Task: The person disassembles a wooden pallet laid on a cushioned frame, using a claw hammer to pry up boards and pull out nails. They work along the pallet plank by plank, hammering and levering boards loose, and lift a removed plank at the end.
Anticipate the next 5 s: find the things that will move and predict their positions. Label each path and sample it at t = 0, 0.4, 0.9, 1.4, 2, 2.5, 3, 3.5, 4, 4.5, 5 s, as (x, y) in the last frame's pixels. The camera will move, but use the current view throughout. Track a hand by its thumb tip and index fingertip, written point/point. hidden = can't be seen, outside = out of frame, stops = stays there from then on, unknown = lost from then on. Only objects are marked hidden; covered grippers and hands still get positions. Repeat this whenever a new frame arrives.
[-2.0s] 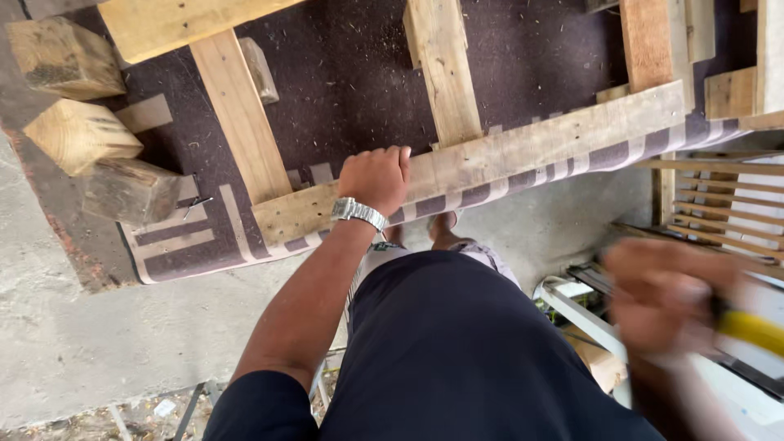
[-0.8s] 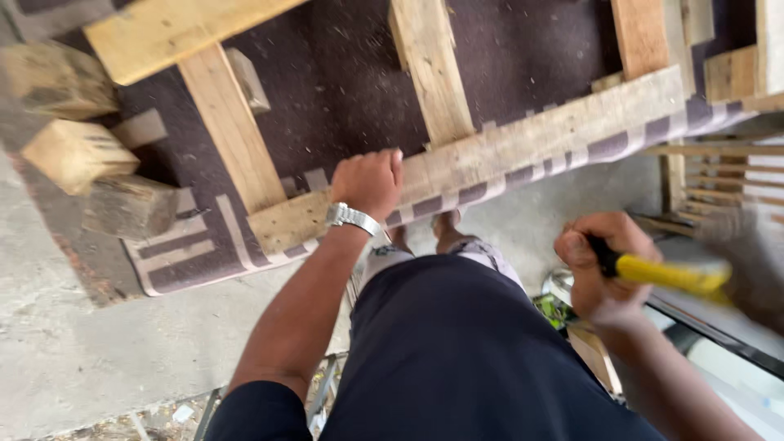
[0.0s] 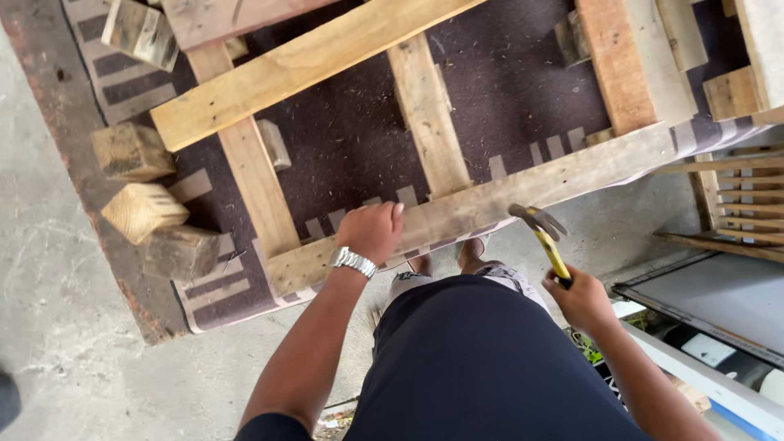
claw hammer with yellow and black handle: (550, 250) (589, 299) (575, 256) (571, 283) (571, 315) (573, 310) (574, 310) (574, 310) (594, 292) (646, 122) (625, 115)
smooth yellow wooden plank: (325, 51) (358, 36) (385, 57) (465, 157) (475, 148) (479, 156) (492, 154) (461, 123) (468, 130) stops
left hand: (401, 207)/(392, 219) (334, 108)/(311, 46) (350, 116)/(350, 56) (409, 202)/(412, 154) (417, 200)/(424, 156) (429, 201)/(433, 148) (430, 194)/(423, 153) (410, 173)/(394, 114) (414, 178)/(396, 119) (420, 174)/(394, 126) (423, 173)/(397, 125)
right hand: (546, 284)/(552, 285) (579, 324)/(581, 326) (565, 281)/(565, 278) (572, 310)/(572, 305) (573, 338)/(576, 333) (573, 334)/(577, 330) (575, 337)/(577, 332) (575, 342)/(575, 337) (588, 316)/(591, 320) (642, 165)/(640, 165) (611, 152)/(623, 162)

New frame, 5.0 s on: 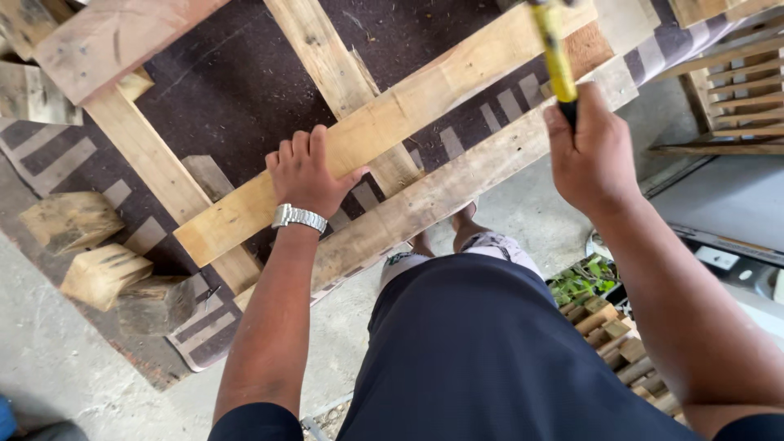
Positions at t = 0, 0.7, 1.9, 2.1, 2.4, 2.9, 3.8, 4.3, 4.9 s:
claw hammer with yellow and black handle: (557, 67) (604, 137) (586, 14) (583, 18) (582, 17) (583, 16) (584, 17) outside (586, 16)
smooth yellow wooden plank: (392, 119) (397, 104) (380, 41) (380, 41) (373, 47) (368, 52) (296, 36) (309, 7) (291, 27)
left hand: (366, 171)/(323, 129) (338, 169)/(321, 127) (355, 111)/(294, 74) (362, 118)/(299, 80) (361, 119)/(300, 79) (359, 119)/(301, 80) (289, 66)/(261, 41) (294, 58)/(262, 2) (306, 65)/(275, 2)
right hand: (549, 114)/(566, 120) (590, 178)/(595, 188) (625, 39)/(618, 10) (611, 36)/(606, 12) (609, 36)/(605, 10) (609, 37)/(604, 10) (604, 42)/(605, 18) (557, 38)/(571, 45) (565, 46)/(605, 13)

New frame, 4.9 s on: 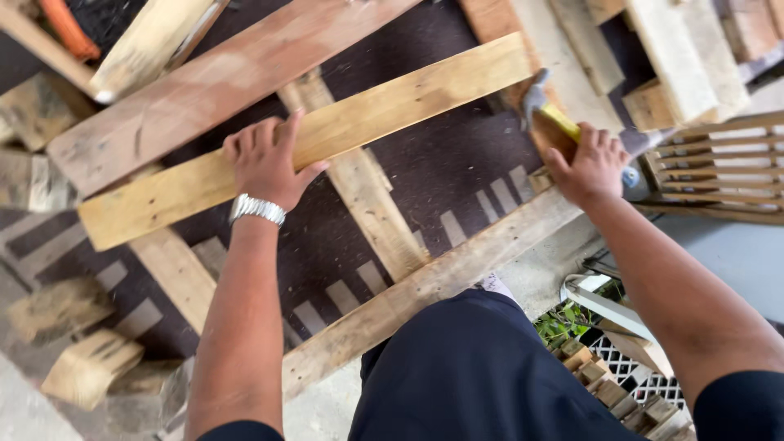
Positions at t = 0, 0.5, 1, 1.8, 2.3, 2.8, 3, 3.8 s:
claw hammer with yellow and black handle: (566, 126) (646, 55) (705, 2) stops
smooth yellow wooden plank: (316, 137) (335, 128) (367, 114) (367, 114) (367, 114) (367, 114) (367, 114) hidden
wooden plank with dark stains and nail holes: (584, 40) (584, 40) (584, 40) (561, 1) (483, 119) (402, 240) (406, 242) (393, 243)
left hand: (325, 165)/(301, 114) (329, 167)/(297, 117) (421, 153)/(394, 112) (490, 220)/(470, 219) (481, 225)/(464, 211) (264, 374)/(230, 396) (225, 366)/(182, 393) (213, 351)/(214, 350)
right hand: (551, 151)/(583, 126) (653, 79)/(658, 69) (572, 122)/(587, 59) (576, 81)/(603, 29) (610, 162)/(585, 110) (555, 168)/(521, 147) (550, 154)/(533, 119) (580, 133)/(578, 121)

